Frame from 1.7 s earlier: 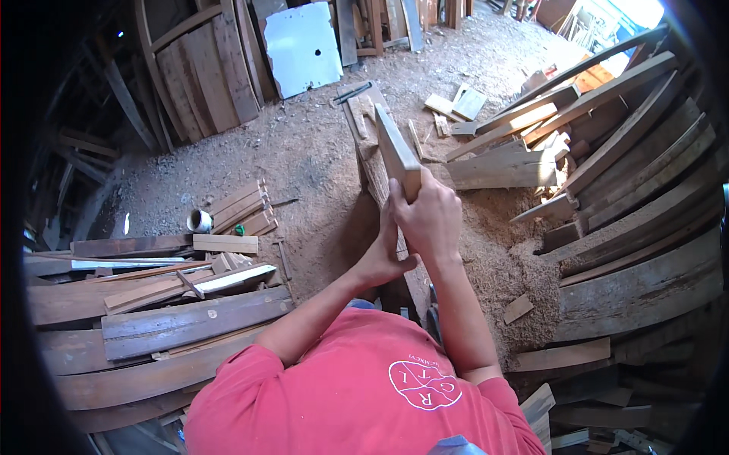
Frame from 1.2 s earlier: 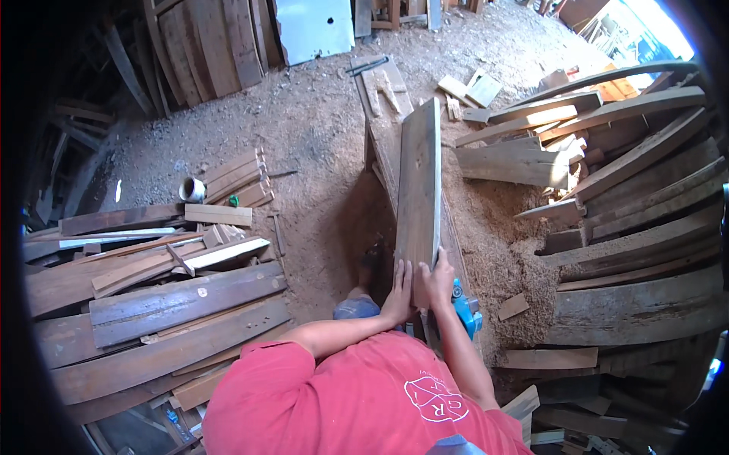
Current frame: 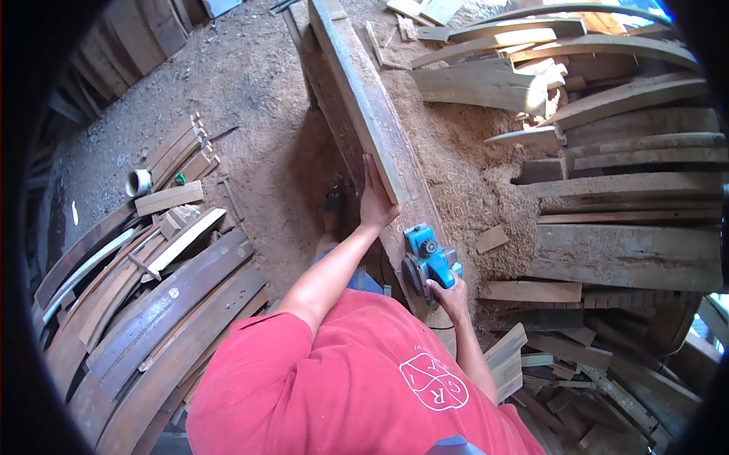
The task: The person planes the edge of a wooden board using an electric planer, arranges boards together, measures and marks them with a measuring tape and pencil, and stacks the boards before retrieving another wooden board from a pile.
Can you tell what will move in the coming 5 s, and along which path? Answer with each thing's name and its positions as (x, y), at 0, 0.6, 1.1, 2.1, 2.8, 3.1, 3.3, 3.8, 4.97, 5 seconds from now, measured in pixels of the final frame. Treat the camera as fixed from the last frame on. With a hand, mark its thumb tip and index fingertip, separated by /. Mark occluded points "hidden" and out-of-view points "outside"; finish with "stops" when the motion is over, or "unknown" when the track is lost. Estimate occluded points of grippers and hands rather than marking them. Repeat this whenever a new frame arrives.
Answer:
pale wooden board: (355, 97) (358, 107) (361, 97) (368, 124) (372, 110) (365, 128) (364, 99) (365, 97) (373, 102) (372, 101)
blue electric planer: (429, 262) (431, 239) (410, 203) (327, 30) (329, 4) (349, 85) (410, 194) (405, 180) outside outside
left hand: (403, 202)/(366, 159) (404, 201)/(366, 158) (394, 196)/(388, 171) (408, 208)/(378, 173) (404, 205)/(382, 173) (402, 195)/(376, 163) (405, 197)/(387, 165) (403, 198)/(392, 170) (409, 208)/(383, 174) (409, 207)/(382, 173)
right hand: (428, 282)/(439, 275) (451, 259)/(465, 246) (440, 229)/(442, 195) (382, 52)/(384, 41) outside (396, 97)/(399, 95) (446, 225)/(448, 216) (444, 205)/(448, 207) outside outside

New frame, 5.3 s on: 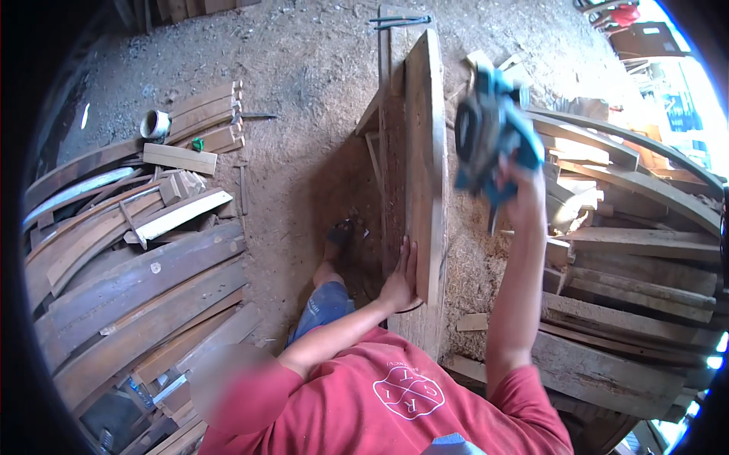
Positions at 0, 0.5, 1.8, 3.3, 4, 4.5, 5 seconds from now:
pale wooden board: (426, 159) (461, 128) (471, 130) (434, 397) (422, 158) (436, 160) (421, 172)
blue electric planer: (493, 134) (454, 367) (441, 350) (425, 346) (425, 346) (425, 346) (426, 337)
left hand: (423, 288)/(408, 244) (473, 217)/(437, 141) (485, 185)/(469, 161) (368, 411)/(406, 400) (385, 270)/(386, 222) (430, 278)/(427, 237) (422, 279)/(407, 232)
right hand: (504, 156)/(512, 152) (460, 353)/(460, 353) (442, 340)/(442, 343) (444, 281)/(499, 258) (423, 205)/(437, 206) (441, 236)/(460, 230) (422, 346)/(435, 339)

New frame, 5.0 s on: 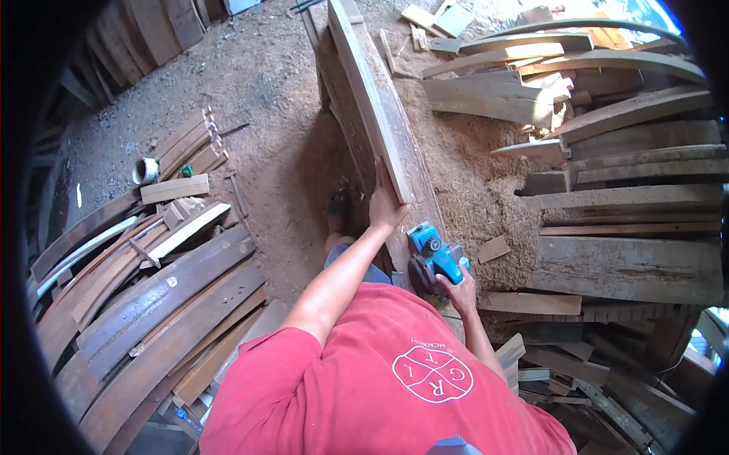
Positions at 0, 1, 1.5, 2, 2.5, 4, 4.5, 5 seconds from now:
pale wooden board: (367, 102) (364, 84) (377, 119) (379, 102) (373, 104) (365, 90) (383, 111) (379, 102)
blue electric planer: (434, 259) (407, 168) (364, 53) outside (395, 95) (373, 86) (353, 18) outside
left hand: (409, 202)/(375, 159) (412, 203)/(404, 179) (414, 210)/(387, 173) (406, 206)/(388, 177) (405, 202)/(388, 175) (412, 203)/(387, 171) (409, 204)/(388, 174) (405, 205)/(388, 177)
right hand: (437, 274)/(450, 265) (430, 195)/(438, 163) (386, 51)/(388, 40) outside (431, 113)/(430, 98) (401, 95)/(402, 78) (366, 3)/(377, 9) outside

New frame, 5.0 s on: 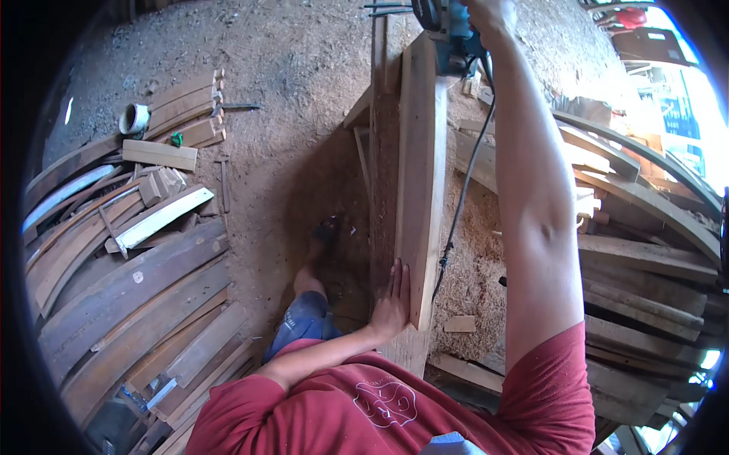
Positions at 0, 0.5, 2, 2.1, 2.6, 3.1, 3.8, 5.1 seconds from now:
pale wooden board: (421, 176) (417, 174) (470, 163) (471, 166) (471, 155) (476, 166) (479, 156) (450, 176)
blue electric planer: (453, 32) (459, 332) (407, 333) (407, 332) (405, 328) (404, 324) (406, 324) (407, 336)
left hand: (406, 299)/(401, 268) (407, 300)/(396, 257) (486, 221)/(456, 199) (488, 224)/(458, 200) (480, 211)/(456, 183) (490, 221)/(462, 197) (489, 220)/(455, 196) (445, 258)/(436, 220)
right hand: (470, 1)/(468, 10) (466, 340)/(472, 337) (404, 344)/(415, 336) (403, 343)/(414, 336) (401, 341)/(412, 334) (399, 337)/(411, 329) (400, 338)/(411, 331) (401, 346)/(413, 340)

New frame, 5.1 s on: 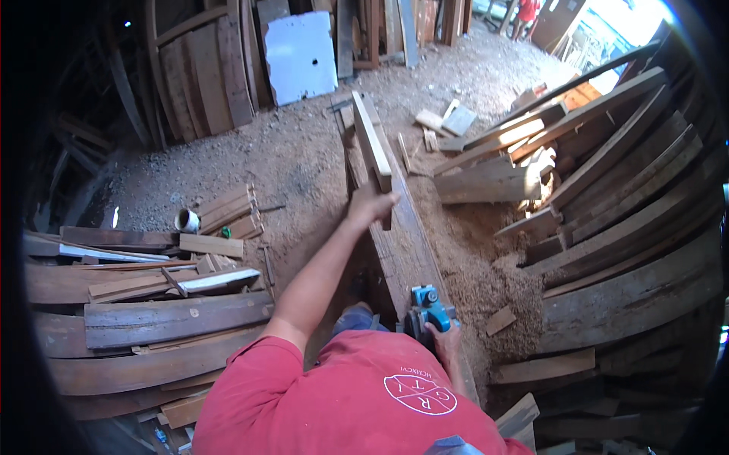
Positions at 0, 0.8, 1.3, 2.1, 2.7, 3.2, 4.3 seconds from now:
pale wooden board: (370, 148) (375, 185) (377, 182) (388, 210) (388, 195) (390, 196) (368, 188)
blue electric planer: (429, 315) (417, 266) (411, 242) (384, 166) (368, 117) (363, 97) (445, 357)
left hand: (395, 196)/(385, 183) (412, 272)/(396, 242) (412, 271)/(408, 258) (416, 278)/(390, 240) (411, 270)/(394, 248) (411, 276)/(396, 253) (381, 266)/(373, 261)
right hand: (426, 325)/(439, 321) (426, 278)/(434, 249) (423, 251)/(426, 225) (393, 154)/(393, 143) (369, 99)/(375, 102) (360, 85)/(368, 88) (443, 375)/(448, 364)

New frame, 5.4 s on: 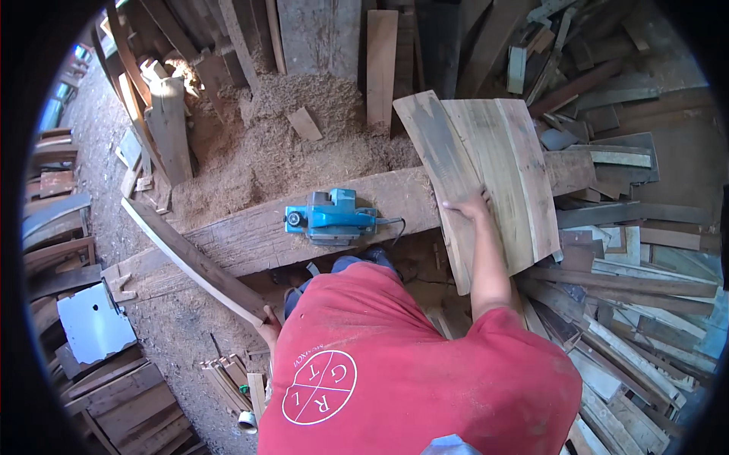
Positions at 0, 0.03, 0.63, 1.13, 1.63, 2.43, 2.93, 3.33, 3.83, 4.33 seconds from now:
pale wooden board: (196, 265) (195, 267) (194, 274) (198, 273) (202, 281) (210, 399) (242, 431) (215, 428) (182, 403) (116, 346)
wooden board with dark stain: (447, 188) (446, 187) (446, 184) (438, 182) (366, 159) (171, 276) (150, 279) (145, 298) stops
left hand: (264, 306)/(257, 305) (262, 307)/(254, 304) (265, 311)/(256, 307) (264, 312)/(260, 308) (261, 316)/(253, 313) (250, 453)/(251, 449) (250, 442)/(257, 444) (233, 443)/(237, 443) (233, 427)/(208, 423) (193, 431)/(191, 412)
right hand: (443, 204)/(484, 180) (445, 205)/(485, 181) (453, 202)/(480, 185) (458, 188)/(460, 180) (409, 134)/(397, 140) (183, 260)/(184, 246) (151, 266)/(148, 254) (199, 358)/(215, 347) (167, 383)/(175, 382) (65, 313)/(66, 311)

